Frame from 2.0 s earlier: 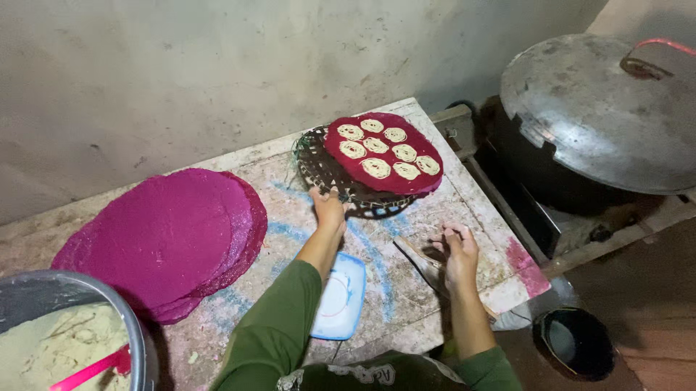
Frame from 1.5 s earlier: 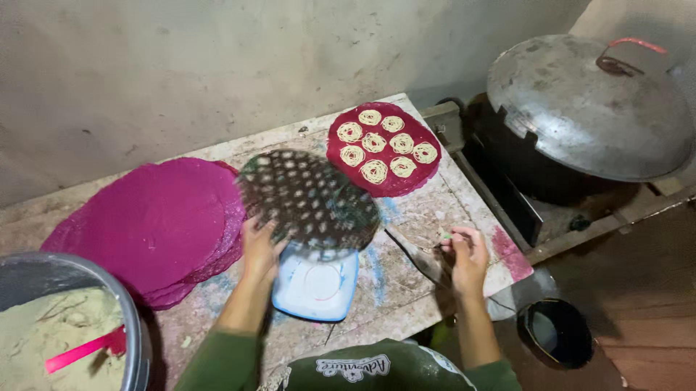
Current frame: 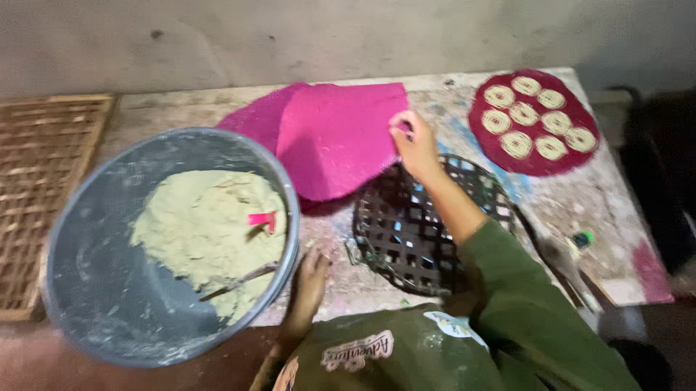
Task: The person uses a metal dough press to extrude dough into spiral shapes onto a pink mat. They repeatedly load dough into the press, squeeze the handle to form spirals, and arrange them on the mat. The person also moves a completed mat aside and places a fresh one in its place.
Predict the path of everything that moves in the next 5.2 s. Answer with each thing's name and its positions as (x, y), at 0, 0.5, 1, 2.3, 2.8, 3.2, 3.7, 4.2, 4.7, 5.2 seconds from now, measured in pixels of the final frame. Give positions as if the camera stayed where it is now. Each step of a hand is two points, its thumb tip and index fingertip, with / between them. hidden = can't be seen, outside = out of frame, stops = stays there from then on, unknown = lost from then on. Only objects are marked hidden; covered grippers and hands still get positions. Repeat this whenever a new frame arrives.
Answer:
pink mesh mat: (339, 139) (439, 221) (396, 197) stops
two-handled dough press: (559, 256) (559, 256) (555, 251) (119, 308) (149, 264) (105, 281) (75, 270) (100, 261) (97, 250) (78, 270)
metal table knife: (239, 282) (239, 282) (239, 282) hidden (227, 273) (198, 206) (154, 204) (200, 198) (137, 205) (173, 188)
left hand: (328, 255)/(328, 242) (367, 241)/(359, 230) (370, 253)/(347, 231) (126, 329)/(148, 311) (175, 292)/(181, 280) (136, 314)/(148, 297) (132, 287)/(134, 266) (153, 267)/(114, 235) (163, 256)/(78, 226) (131, 294)/(125, 247)
right hand: (391, 129)/(391, 122) (497, 244)/(501, 236) (542, 275)/(585, 249) (225, 231)/(217, 223) (271, 264)/(264, 253) (270, 193)/(252, 191) (230, 203)/(193, 189) (245, 180)/(232, 189) (222, 214)/(179, 184) (244, 183)/(222, 170)

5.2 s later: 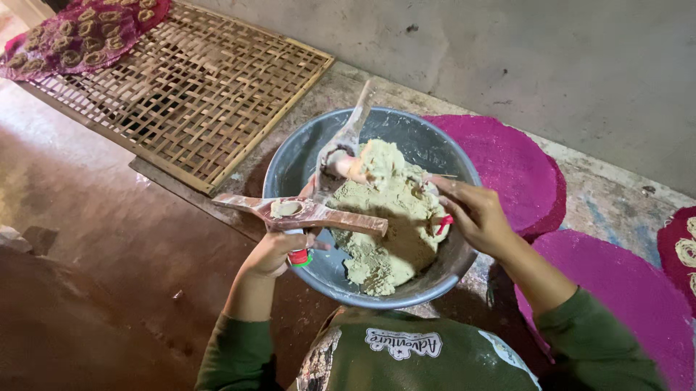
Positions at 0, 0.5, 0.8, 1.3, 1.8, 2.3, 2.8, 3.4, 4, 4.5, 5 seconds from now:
two-handled dough press: (304, 201) (289, 184) (285, 210) (299, 220) (303, 223) (316, 230) (328, 223) (324, 214) (326, 204) (318, 202) (288, 189)
metal table knife: (424, 180) (398, 226) (380, 251) (365, 239) (396, 279) (413, 236) (378, 220) (386, 207) (376, 200) (373, 188) (357, 181)
left hand: (310, 239)/(316, 196) (294, 222)/(298, 196) (298, 237)/(294, 211) (321, 231)/(297, 196) (324, 231)/(299, 197) (332, 237)/(327, 209) (343, 245)/(336, 225) (342, 216)/(328, 184) (332, 209)/(326, 172) (323, 204)/(311, 168) (313, 196)/(293, 165)
right hand: (446, 200)/(436, 180) (432, 241)/(411, 224) (429, 254)/(398, 250) (394, 251)/(393, 247) (431, 288)/(414, 285) (443, 243)/(415, 232) (407, 221)/(386, 210) (428, 218)/(408, 201) (423, 219)/(411, 203) (440, 205)/(417, 191) (404, 210)/(382, 187)

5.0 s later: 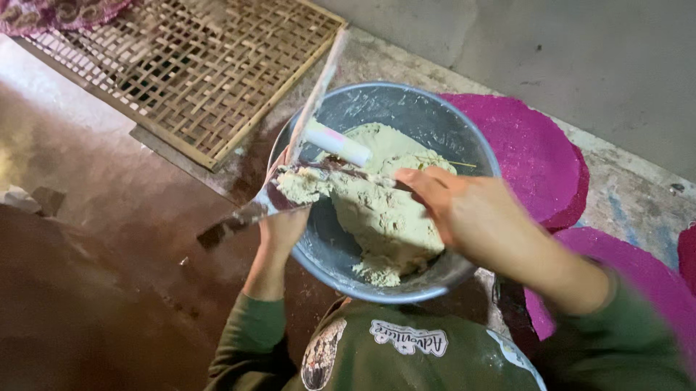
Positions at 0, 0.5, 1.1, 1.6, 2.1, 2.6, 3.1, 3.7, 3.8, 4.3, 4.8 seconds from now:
two-handled dough press: (294, 174) (320, 169) (417, 215) outside (682, 372) (626, 362) (631, 345) (631, 336) (624, 333) (640, 323) (672, 340)
metal table knife: (370, 176) (380, 188) (389, 235) (396, 270) stops
left hand: (320, 182)/(300, 148) (335, 187)/(329, 153) (395, 261)/(410, 238) outside/(552, 366) outside (564, 273)/(584, 266) (559, 251)/(577, 259) (562, 237)/(586, 251) (557, 252)/(574, 277) (539, 339)/(543, 317) (534, 309)/(531, 310)
right hand: (419, 206)/(396, 180) (393, 207)/(383, 183) (492, 229)/(489, 162) outside outside outside outside (690, 384)/outside (693, 384)/outside outside/(649, 381) outside

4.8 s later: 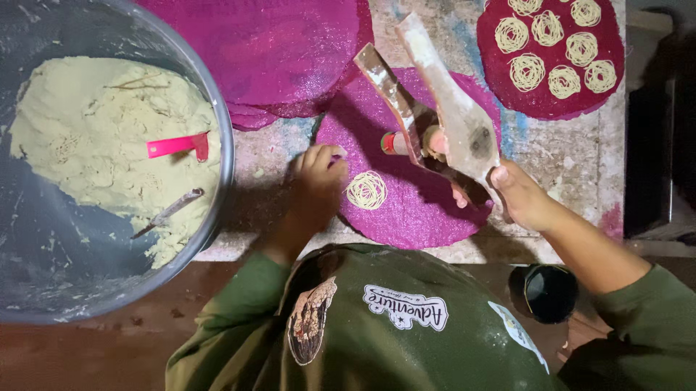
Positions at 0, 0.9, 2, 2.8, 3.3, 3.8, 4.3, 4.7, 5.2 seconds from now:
two-handled dough press: (448, 133) (361, 116) (376, 85) (397, 75) (388, 59) (399, 51) (423, 31) (416, 126) (413, 120)
left hand: (343, 165)/(344, 167) (243, 56)/(277, 69) (325, 87)/(349, 98) outside/(318, 18) outside/(315, 12) outside (356, 77)/(354, 53) (314, 64)/(356, 63) (327, 65)/(348, 86)
right hand: (501, 172)/(460, 180) (405, 130)/(416, 160) (416, 101)/(424, 127) (437, 86)/(436, 120) (426, 72)/(428, 89) (435, 64)/(443, 91) (450, 58)/(447, 85) (457, 129)/(462, 168) (451, 132)/(456, 142)

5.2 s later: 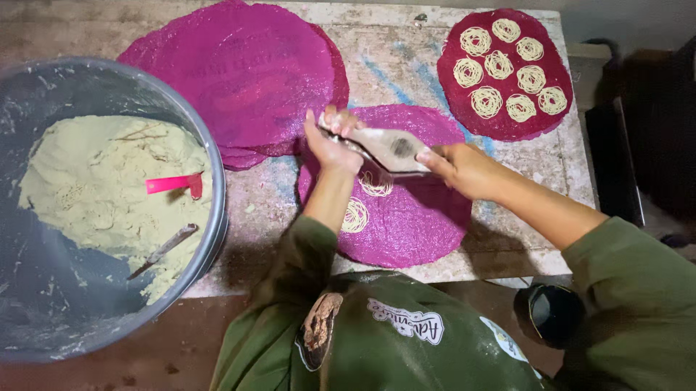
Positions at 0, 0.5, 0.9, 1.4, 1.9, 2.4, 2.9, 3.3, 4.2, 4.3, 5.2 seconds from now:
two-handled dough press: (386, 150) (391, 142) (387, 132) (440, 133) (507, 175) (500, 177) (318, 219) (133, 386) (44, 228) outside outside
metal table knife: (163, 251) (163, 251) (163, 251) (163, 251) (163, 251) (163, 251) (163, 251) (163, 251) (157, 232) (156, 229) (201, 221)
left hand: (307, 109)/(326, 125) (310, 100)/(329, 115) (342, 129)/(373, 146) (317, 152)/(324, 134) (313, 148)/(316, 130) (322, 144)/(319, 138) (246, 247)/(225, 182) (156, 353)/(173, 319) (82, 261)/(79, 245) (22, 260)/outside (3, 250)/outside
right hand: (420, 157)/(428, 166) (423, 152)/(436, 165) (422, 148)/(434, 164) (468, 170)/(447, 180) (523, 217)/(486, 216) (514, 222)/(478, 221) (362, 253)/(363, 223) (182, 366)/(145, 302) (107, 181)/(82, 167) (192, 206)/(178, 194) (227, 214)/(221, 217)

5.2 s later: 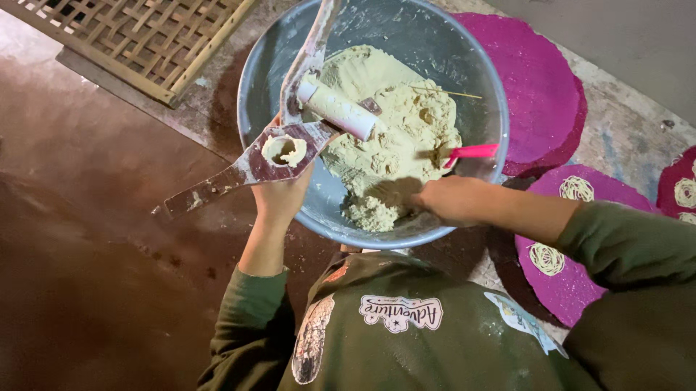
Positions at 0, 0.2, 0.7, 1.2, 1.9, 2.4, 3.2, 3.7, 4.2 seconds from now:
two-handled dough press: (291, 139) (287, 133) (337, 141) (333, 135) (327, 144) (305, 130) (273, 94) (223, 63) (408, 183)
metal table knife: (405, 202) (407, 216) (367, 150) (355, 145) (367, 155) (372, 140) (333, 160) (346, 150) hidden
left hand: (314, 149)/(293, 117) (308, 145)/(291, 113) (350, 163)/(340, 120) (342, 156)/(336, 108) (352, 163)/(334, 130) (317, 147)/(297, 120) (290, 108)/(245, 60) (248, 75)/(213, 55) (386, 214)/(394, 176)
right hand: (433, 210)/(418, 207) (443, 215)/(414, 209) (401, 153)/(403, 146) (378, 157)/(377, 146) (396, 153)/(389, 150) (418, 151)/(406, 145) (370, 173)/(345, 148) (367, 165)/(346, 143) (497, 153)/(507, 59)

